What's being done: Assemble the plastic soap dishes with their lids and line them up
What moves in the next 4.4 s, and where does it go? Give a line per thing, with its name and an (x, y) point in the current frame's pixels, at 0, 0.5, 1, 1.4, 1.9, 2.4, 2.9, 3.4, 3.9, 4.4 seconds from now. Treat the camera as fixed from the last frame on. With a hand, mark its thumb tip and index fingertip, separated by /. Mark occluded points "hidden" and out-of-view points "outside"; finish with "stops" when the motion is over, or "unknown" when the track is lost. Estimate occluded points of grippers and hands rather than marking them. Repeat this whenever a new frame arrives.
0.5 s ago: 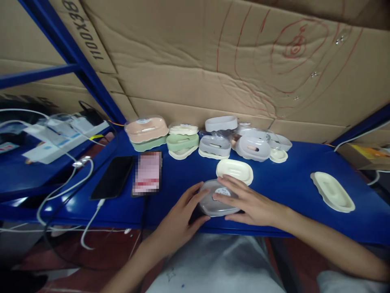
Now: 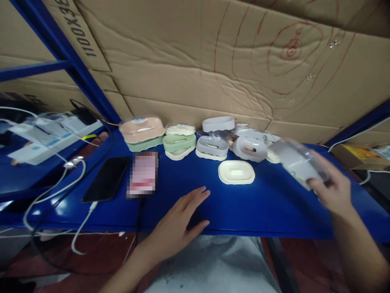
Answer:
clear plastic lid with sticker: (297, 164) (301, 152) stops
cream soap dish base: (236, 173) (236, 173) (221, 186) (215, 200) hidden hidden hidden hidden hidden hidden
gray slotted soap dish tray: (250, 146) (250, 146) (250, 146) (241, 155) (213, 196) (213, 196) (213, 196) (215, 204) (213, 205) (213, 208)
clear plastic lid with sticker: (219, 135) (219, 135) (219, 135) (219, 135) (219, 135) (216, 138) (240, 145) (217, 196) (215, 199) (214, 201)
left hand: (204, 220)/(209, 194) (205, 220)/(213, 207) (204, 218)/(213, 198) (206, 220)/(207, 209) (203, 216)/(211, 199) (204, 216)/(210, 202) (205, 217)/(210, 203) (206, 219)/(203, 186) (205, 220)/(206, 190) (205, 221)/(207, 190)
right hand: (302, 175)/(309, 148) (299, 152)/(305, 146) (230, 202)/(218, 194) (249, 170)/(245, 163) (227, 209)/(219, 203) (218, 142)/(222, 133) (246, 151)/(244, 141) (244, 213)/(230, 204) (234, 216)/(219, 204) (235, 214)/(220, 202)

